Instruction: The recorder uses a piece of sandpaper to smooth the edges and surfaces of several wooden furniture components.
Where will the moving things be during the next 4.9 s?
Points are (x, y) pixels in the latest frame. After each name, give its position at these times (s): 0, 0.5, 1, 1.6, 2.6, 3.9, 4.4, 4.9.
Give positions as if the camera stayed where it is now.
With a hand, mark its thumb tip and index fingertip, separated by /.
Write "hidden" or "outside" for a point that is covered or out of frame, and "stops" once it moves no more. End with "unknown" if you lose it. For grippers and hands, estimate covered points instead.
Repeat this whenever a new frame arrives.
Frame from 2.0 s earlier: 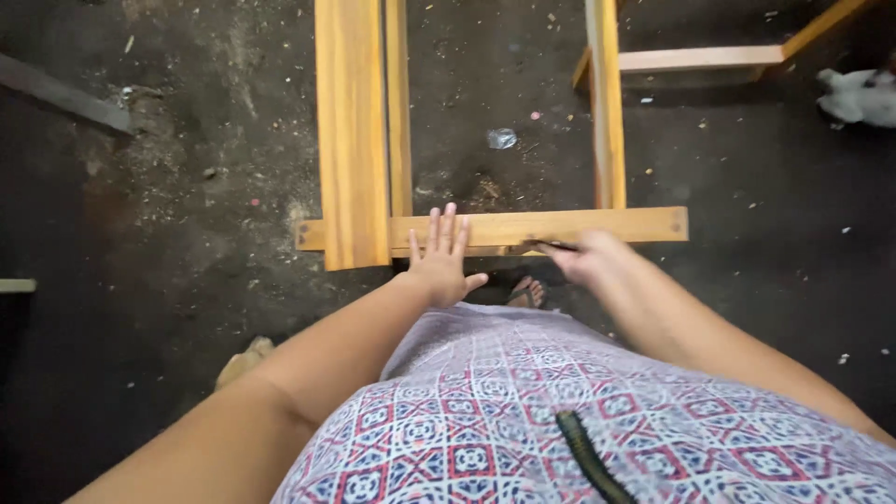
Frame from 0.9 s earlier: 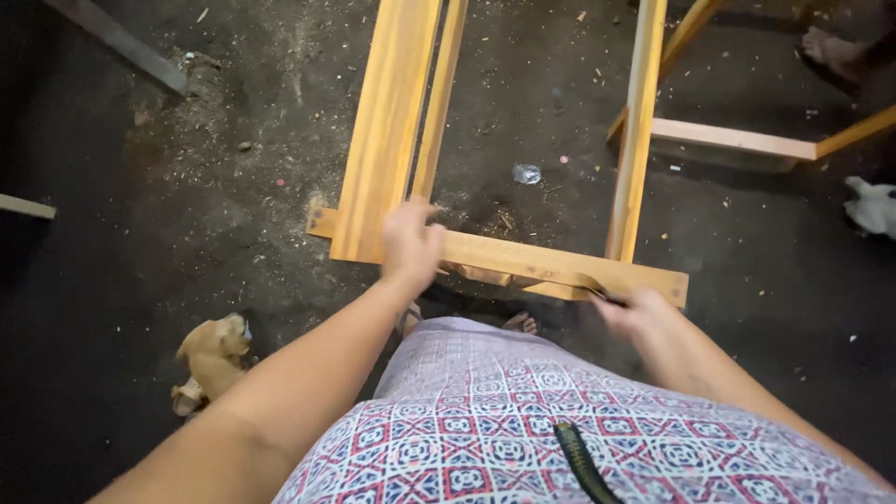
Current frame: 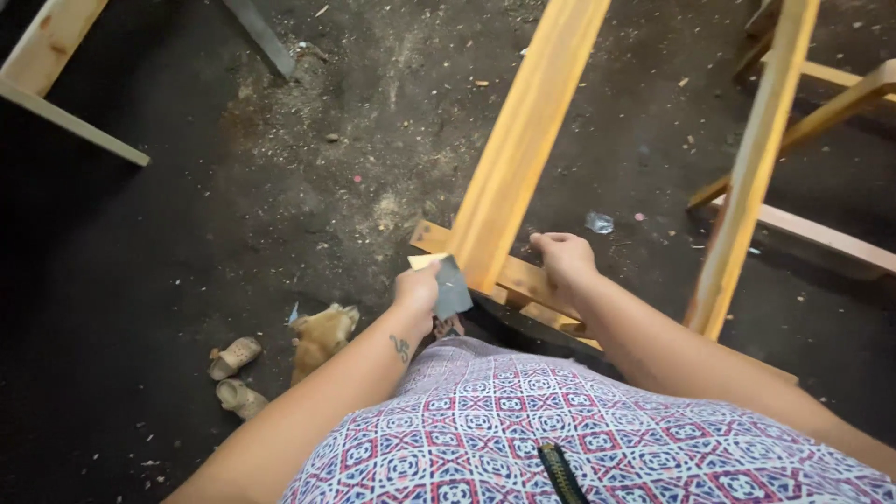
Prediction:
folded gray sandpaper: (447, 286) (466, 277) (545, 304) (506, 310) (641, 306) (411, 227) (390, 231) (415, 227)
wide yellow wooden plank: (538, 126) (529, 133) (610, 159) (641, 174) (649, 144) stops
left hand: (438, 259)/(447, 264) (460, 258)/(466, 261) (530, 281)/(542, 286) (493, 291)/(502, 294) (546, 334)/(538, 280) (407, 243)/(410, 235) (371, 239)/(377, 235) (389, 226)/(395, 227)
right hand: (533, 238)/(537, 239) (514, 219)/(509, 223) (607, 235)/(598, 246) (647, 242)/(636, 254) (647, 299)/(647, 299) (439, 246)/(415, 223) (401, 233)/(388, 216) (428, 240)/(425, 235)

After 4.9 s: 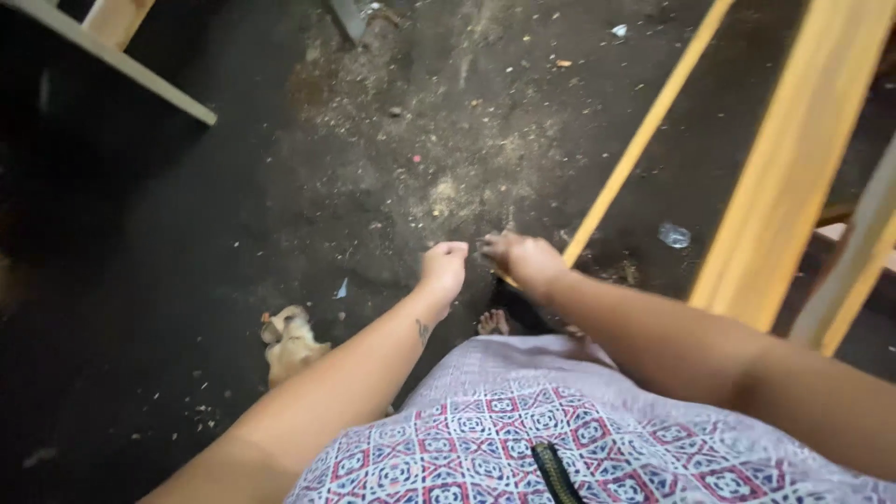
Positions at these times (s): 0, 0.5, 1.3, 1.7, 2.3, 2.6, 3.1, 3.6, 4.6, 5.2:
folded gray sandpaper: (497, 252) (619, 270) (531, 261) (530, 285) (488, 250) (484, 261) hidden hidden hidden (492, 259)
left hand: (468, 246)/(473, 246) (615, 250)/(616, 251) (521, 246)/(528, 263) (499, 239)/(504, 260) (485, 227)/(498, 256) (452, 221)/(456, 242) (444, 216)/(457, 239) (443, 210)/(458, 234) (460, 215)/(473, 239) (470, 214)/(479, 234)
right hand: (511, 269)/(507, 261) (632, 255)/(632, 252) (544, 290)/(538, 252) (549, 331)/(532, 278) (518, 288)/(485, 252) (510, 283)/(479, 257) (481, 265)/(476, 257) (484, 266)/(486, 266) (496, 274)/(488, 270) (510, 284)/(491, 275)

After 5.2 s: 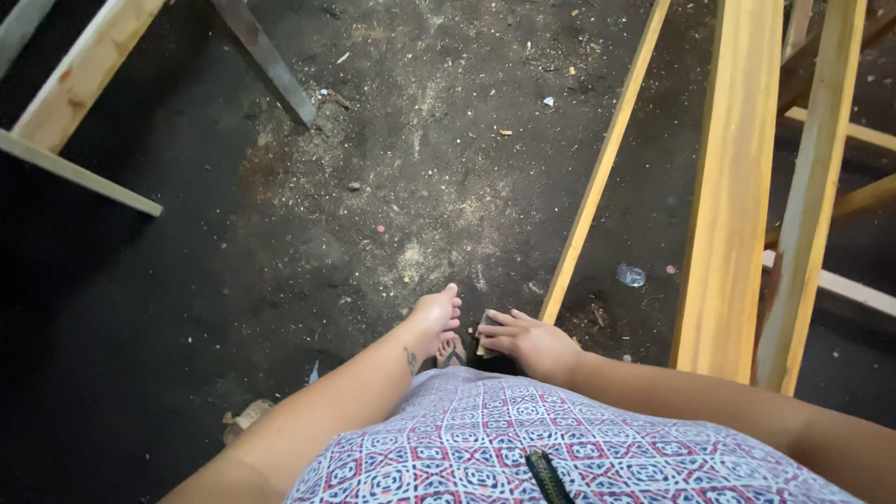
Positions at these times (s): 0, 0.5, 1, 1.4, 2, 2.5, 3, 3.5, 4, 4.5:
folded gray sandpaper: (486, 333) (507, 347) (532, 357) (525, 340) (510, 332) (479, 314) hidden hidden hidden hidden
left hand: (453, 287)/(462, 304) (460, 297)/(466, 316) (507, 312)/(513, 333) (516, 309)/(514, 324) (478, 294)/(491, 317) (453, 288)/(457, 304) (425, 296)/(428, 312) (425, 291)/(437, 309) (422, 297)/(437, 315) (429, 286)/(445, 304)
right hand: (509, 357)/(487, 349) (539, 388)/(506, 350) (560, 403)/(537, 354) (549, 394)/(528, 344) (542, 378)/(510, 331) (513, 350)/(480, 318) (506, 349)/(467, 327) (487, 342)/(467, 331) (481, 335)/(473, 334) (487, 339)/(481, 339)

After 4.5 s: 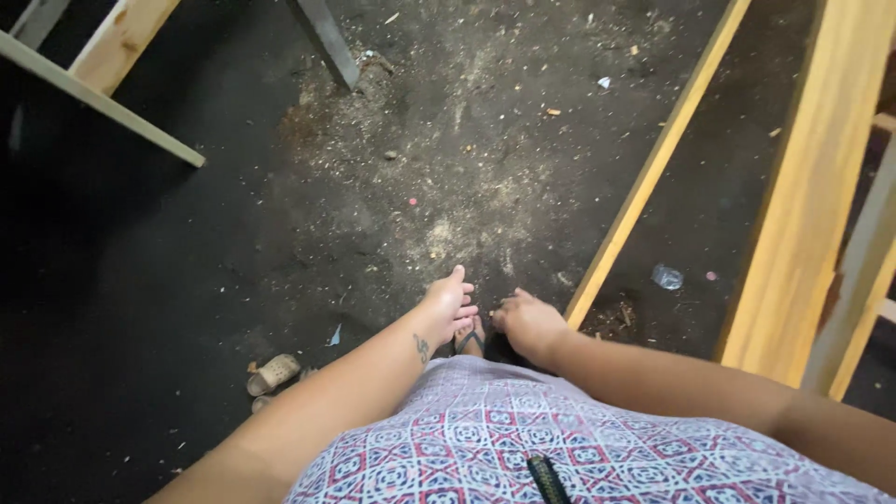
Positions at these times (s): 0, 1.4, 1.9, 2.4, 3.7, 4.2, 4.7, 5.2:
folded gray sandpaper: hidden (516, 303) (513, 323) (510, 321) hidden hidden hidden hidden
left hand: (461, 268)/(474, 287) (483, 272)/(494, 294) (485, 271)/(497, 292) (487, 272)/(496, 293) (479, 262)/(489, 283) (479, 269)/(489, 291) (481, 271)/(491, 293) (488, 270)/(498, 291)

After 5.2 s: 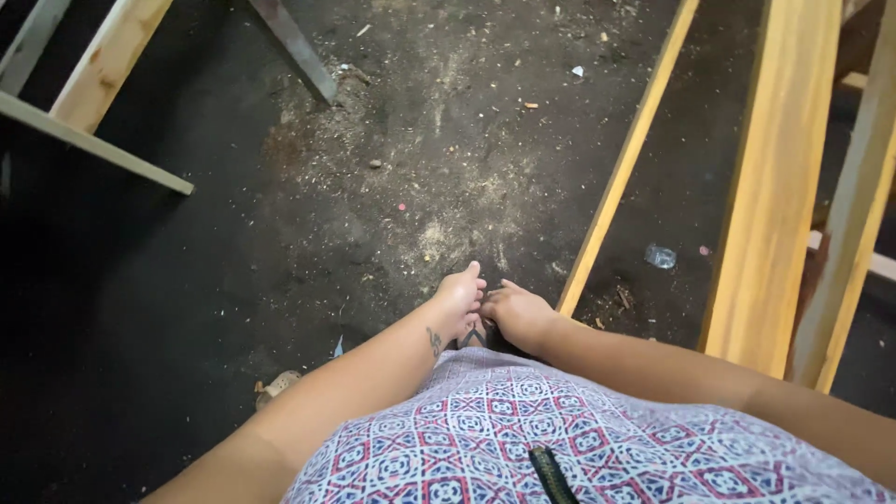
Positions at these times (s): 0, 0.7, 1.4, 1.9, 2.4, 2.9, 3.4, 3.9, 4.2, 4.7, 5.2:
folded gray sandpaper: hidden hidden hidden hidden hidden hidden (505, 301) (501, 307) (499, 310) (783, 274) (769, 319)
wide yellow wooden plank: (777, 182) (777, 182) (777, 182) (777, 182) (777, 182) (777, 182) (777, 182) (777, 182) (777, 182) (777, 182) (802, 223)
left hand: (473, 266)/(486, 286) (446, 272)/(462, 291) (454, 264)/(469, 284) (460, 269)/(476, 289) (461, 271)/(475, 291) (464, 269)/(477, 290) (462, 267)/(475, 287) (466, 274)/(480, 293) (468, 272)/(480, 295) (545, 297)/(510, 302) (573, 321)/(505, 284)
right hand: (497, 326)/(484, 322) (497, 324)/(490, 325) (498, 317)/(494, 318) (494, 321)/(493, 321) (500, 320)/(494, 321) (501, 322)/(494, 323) (507, 332)/(495, 328) (502, 324)/(485, 317) (512, 326)/(498, 321) (767, 290)/(744, 267) (785, 308)/(773, 307)

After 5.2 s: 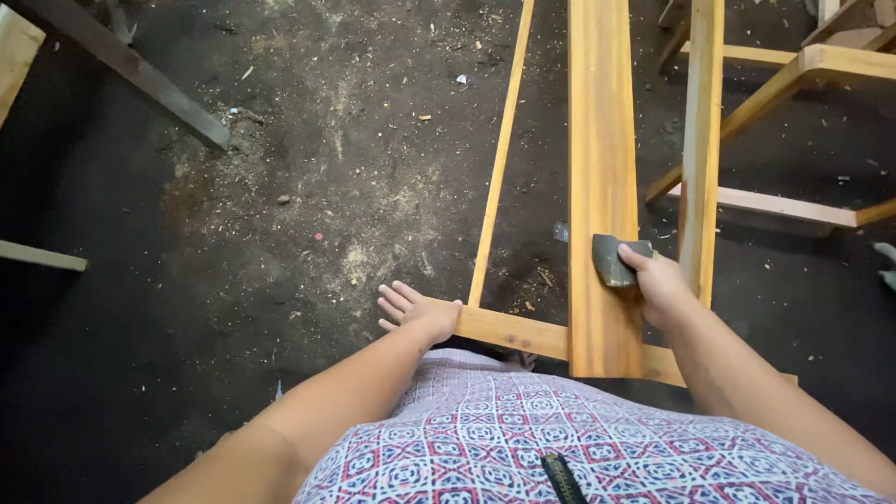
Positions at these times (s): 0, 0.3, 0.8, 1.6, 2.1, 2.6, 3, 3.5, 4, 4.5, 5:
folded gray sandpaper: (617, 260) (615, 251) (564, 247) (561, 242) (543, 242) (597, 279) (642, 332) (613, 341) (698, 360) (721, 368) (676, 350)
wide yellow wooden plank: (603, 171) (604, 174) (564, 161) (558, 142) (543, 158) (539, 171) stops
left hand: (458, 304)/(391, 284) (461, 313)/(406, 281) (450, 302)/(415, 284) (545, 287)/(533, 278) (542, 285)/(514, 278) (556, 322)/(536, 250) (557, 356)/(550, 262) (551, 361)/(547, 264) (580, 347)/(560, 267) stops
right hand: (624, 248)/(620, 249) (624, 237)/(615, 239) (569, 232)/(559, 233) (571, 226)/(561, 232) (555, 224)/(545, 228) (607, 267)/(604, 269) (657, 340)/(638, 321) (618, 351)/(603, 338) (691, 366)/(667, 351) (721, 376)/(697, 360) (683, 367)/(661, 352)

